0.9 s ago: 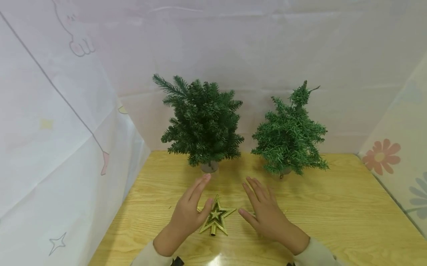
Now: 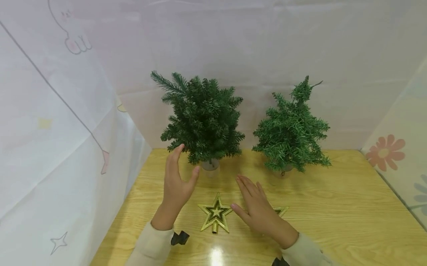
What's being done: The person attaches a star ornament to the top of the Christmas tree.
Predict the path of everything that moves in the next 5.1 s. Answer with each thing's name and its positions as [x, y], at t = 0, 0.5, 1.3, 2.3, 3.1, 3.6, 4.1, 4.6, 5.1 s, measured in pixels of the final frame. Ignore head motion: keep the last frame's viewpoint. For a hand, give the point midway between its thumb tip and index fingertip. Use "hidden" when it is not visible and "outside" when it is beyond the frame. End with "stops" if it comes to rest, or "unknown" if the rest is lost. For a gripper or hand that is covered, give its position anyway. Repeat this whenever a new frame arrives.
left hand: [185, 157] [183, 153] [185, 151] [182, 149] [181, 149] unknown

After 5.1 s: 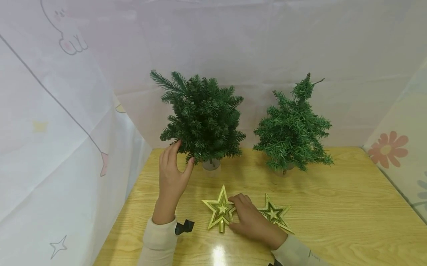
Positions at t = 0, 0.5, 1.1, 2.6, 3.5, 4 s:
gold star tree topper: [222, 209] [222, 210] [221, 208] [225, 199] stops
right hand: [222, 211] [222, 207] [222, 205] [229, 198] [231, 195] [232, 195]

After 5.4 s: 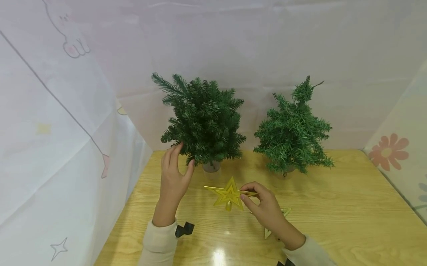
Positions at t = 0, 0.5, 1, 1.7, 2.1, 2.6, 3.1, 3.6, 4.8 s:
gold star tree topper: [230, 194] [230, 193] [231, 193] [232, 192] [232, 191] [234, 189] [235, 189] [236, 187] [238, 178]
right hand: [235, 194] [236, 193] [237, 193] [238, 193] [239, 192] [242, 192] [244, 190] [245, 189] [247, 181]

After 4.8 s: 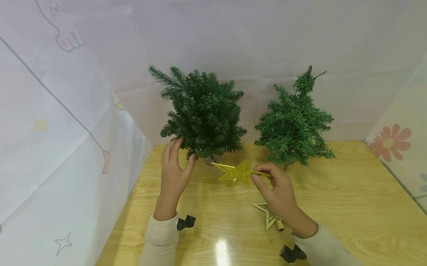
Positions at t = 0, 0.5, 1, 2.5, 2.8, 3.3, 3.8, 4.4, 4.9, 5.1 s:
gold star tree topper: [239, 172] [238, 167] [237, 160] [236, 147] [235, 145] [234, 141] [236, 137] [234, 134] [233, 131] [233, 130]
right hand: [247, 175] [248, 169] [246, 163] [246, 148] [245, 147] [245, 144] [247, 140] [245, 136] [245, 133] [245, 132]

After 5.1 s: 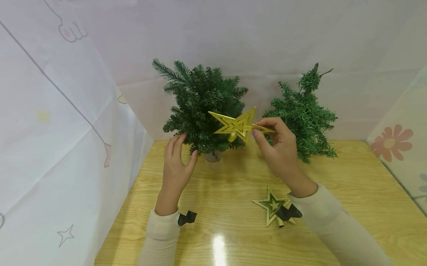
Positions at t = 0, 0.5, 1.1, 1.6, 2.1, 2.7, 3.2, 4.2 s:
gold star tree topper: [238, 126] [239, 122] [238, 117] [239, 112] [238, 111] [239, 106] [239, 104] [239, 98]
right hand: [251, 129] [251, 125] [250, 120] [251, 116] [251, 114] [252, 109] [252, 108] [252, 101]

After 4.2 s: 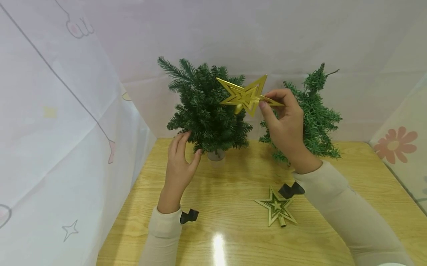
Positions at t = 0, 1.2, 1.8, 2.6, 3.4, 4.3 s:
gold star tree topper: [246, 97] [247, 91] [246, 89] [242, 86] [240, 83] [237, 79]
right hand: [258, 101] [259, 96] [258, 93] [255, 90] [252, 87] [249, 82]

